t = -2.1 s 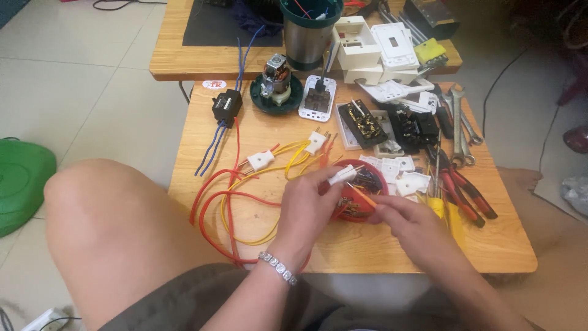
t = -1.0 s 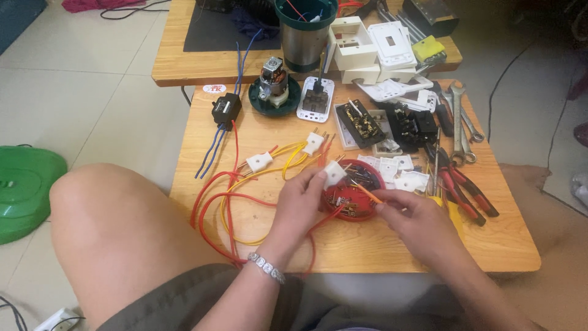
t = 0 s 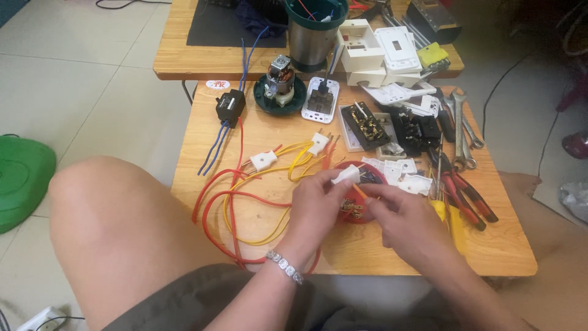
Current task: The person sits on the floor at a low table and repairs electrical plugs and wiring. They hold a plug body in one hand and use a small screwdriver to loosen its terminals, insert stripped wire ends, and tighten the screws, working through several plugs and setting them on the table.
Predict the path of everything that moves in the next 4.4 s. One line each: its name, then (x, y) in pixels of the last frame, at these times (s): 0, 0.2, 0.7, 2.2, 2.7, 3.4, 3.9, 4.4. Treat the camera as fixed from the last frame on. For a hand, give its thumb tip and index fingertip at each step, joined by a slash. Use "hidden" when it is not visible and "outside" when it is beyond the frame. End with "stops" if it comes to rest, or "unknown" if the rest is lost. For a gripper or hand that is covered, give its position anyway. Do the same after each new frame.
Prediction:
small orange screwdriver: (364, 196) (364, 198) (371, 210) (372, 217) (372, 216) (394, 177) (391, 182) (414, 178)
white plug body: (348, 176) (351, 181) (350, 194) (354, 197) (351, 193) (359, 175) (360, 180) (336, 168)
red wire with plug pins: (318, 254) (317, 257) hidden hidden (312, 265) (325, 247) stops
left hand: (348, 183)/(346, 177) (352, 187)/(352, 181) (350, 200)/(341, 209) (357, 203)/(348, 199) (353, 198)/(345, 198) (362, 186)/(359, 168) (366, 186)/(358, 171) (329, 167)/(336, 169)
right hand: (373, 206)/(363, 192) (372, 205)/(360, 192) (380, 215)/(366, 208) (381, 223)/(372, 218) (381, 224)/(368, 219) (370, 168)/(368, 178) (361, 178)/(365, 186) (383, 182)/(388, 172)

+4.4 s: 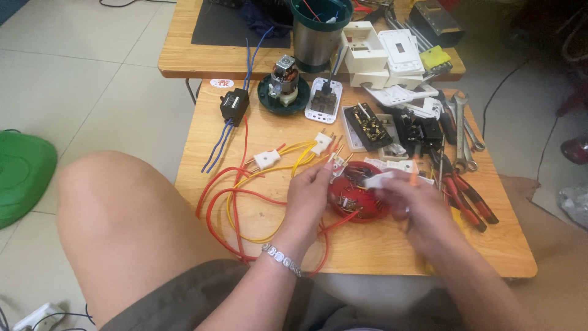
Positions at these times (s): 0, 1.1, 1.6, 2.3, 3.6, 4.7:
small orange screwdriver: (413, 177) (356, 185) (354, 185) (338, 200) (348, 213) (367, 206)
white plug body: (336, 165) (336, 160) hidden hidden (325, 171) (318, 164)
white plug cover half: (378, 180) hidden (414, 211) stops
left hand: (330, 165)/(336, 167) (325, 161)/(328, 157) (336, 163)/(343, 163) (343, 150)/(346, 164) (310, 140)/(333, 160) (337, 148)/(343, 168)
right hand: (383, 180)/(387, 171) (360, 187)/(351, 166) (360, 190)/(354, 164) (340, 208)/(336, 182) (342, 192)/(327, 162) (378, 208)/(369, 196)

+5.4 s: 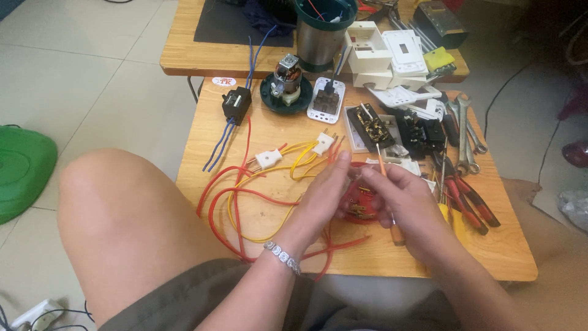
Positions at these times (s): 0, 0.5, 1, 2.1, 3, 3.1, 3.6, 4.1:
small orange screwdriver: (386, 184) (378, 186) (423, 162) (364, 186) (364, 186) (364, 186) (367, 188) (374, 189)
white plug body: (354, 175) (349, 193) (394, 162) hidden hidden hidden hidden hidden
left hand: (344, 150)/(358, 176) (341, 146)/(366, 173) (347, 167)/(346, 159) (333, 156)/(337, 156) (342, 161)/(343, 162) (341, 162)/(343, 164) stops
right hand: (366, 173)/(366, 173) (362, 189)/(359, 183) (398, 165)/(402, 157) (362, 197)/(361, 175) (373, 192)/(366, 176) (370, 195)/(367, 179) (377, 195)/(362, 183) (372, 200)/(363, 177)

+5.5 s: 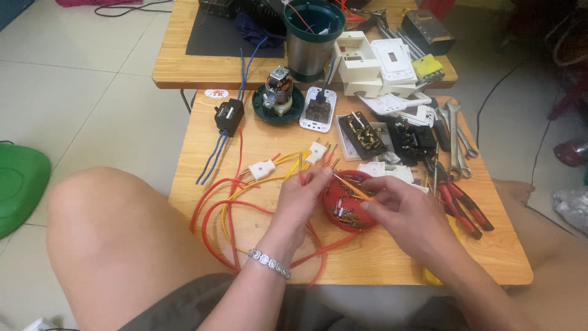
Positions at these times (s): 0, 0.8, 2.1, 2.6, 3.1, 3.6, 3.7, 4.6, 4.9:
small orange screwdriver: (360, 193) (361, 194) (356, 196) (357, 195) (359, 196) (360, 200) (362, 201) (377, 203) (365, 205)
left hand: (330, 170)/(334, 173) (337, 175)/(341, 174) (343, 179)/(345, 179) (344, 181)/(345, 179) (345, 182)/(348, 180) (346, 186)/(351, 187) (346, 187)/(352, 188) (336, 196)/(337, 191) (335, 199)/(332, 188)
right hand: (367, 211)/(363, 187) (376, 195)/(369, 203) (360, 204)/(359, 200) (366, 201)/(358, 201) (361, 207)/(356, 203) (364, 206)/(352, 213) (365, 205)/(354, 215) (386, 210)/(382, 200) (377, 213)/(374, 207)

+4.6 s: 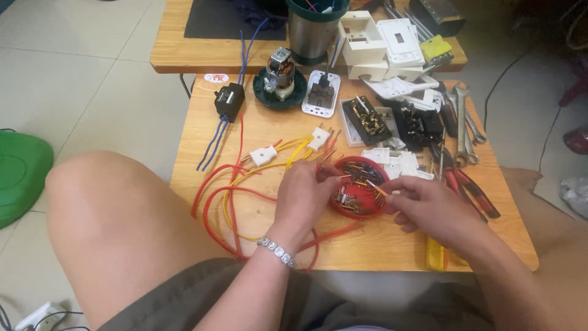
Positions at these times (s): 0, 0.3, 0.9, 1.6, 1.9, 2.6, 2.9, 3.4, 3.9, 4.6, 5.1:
small orange screwdriver: (381, 191) (369, 194) (357, 199) (364, 192) (363, 185) (358, 177) (361, 179) (379, 201) (358, 182) (364, 183) (363, 183)
red wire with plug pins: (316, 240) (317, 241) (320, 239) (319, 239) (317, 240) (330, 241) stops
left hand: (340, 184)/(341, 179) (339, 187)/(335, 176) (320, 155)/(320, 150) (331, 154)/(322, 145) (339, 160)/(334, 154) (335, 152)/(339, 161) (337, 156)/(340, 162) (345, 157)/(347, 162) (339, 165)/(338, 167) stops
right hand: (391, 198)/(386, 189) (382, 202)/(378, 195) (366, 202)/(362, 198) (373, 200)/(372, 194) (373, 192)/(369, 183) (366, 184)/(362, 174) (366, 183)/(359, 177) (367, 186)/(361, 179) (364, 194)/(353, 182) (374, 197)/(369, 180) (372, 195)/(362, 183)

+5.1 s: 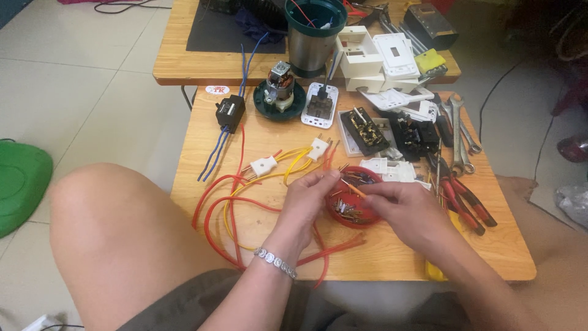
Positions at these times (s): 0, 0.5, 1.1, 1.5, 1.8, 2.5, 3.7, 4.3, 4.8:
left hand: (337, 172)/(338, 174) (338, 173)/(338, 174) (339, 171)/(340, 172) (343, 174)/(343, 174) (343, 175)/(342, 175) (345, 176)/(344, 176) (352, 176)/(350, 176) (354, 179)/(352, 178) (347, 183)/(345, 182)
right hand: (369, 205)/(359, 193) (366, 209)/(361, 190) (369, 199)/(361, 190) (359, 203)/(363, 198) (365, 197)/(356, 199) (363, 193)/(354, 205) (359, 197)/(359, 197) (366, 195)/(356, 199) (369, 197)/(363, 201)

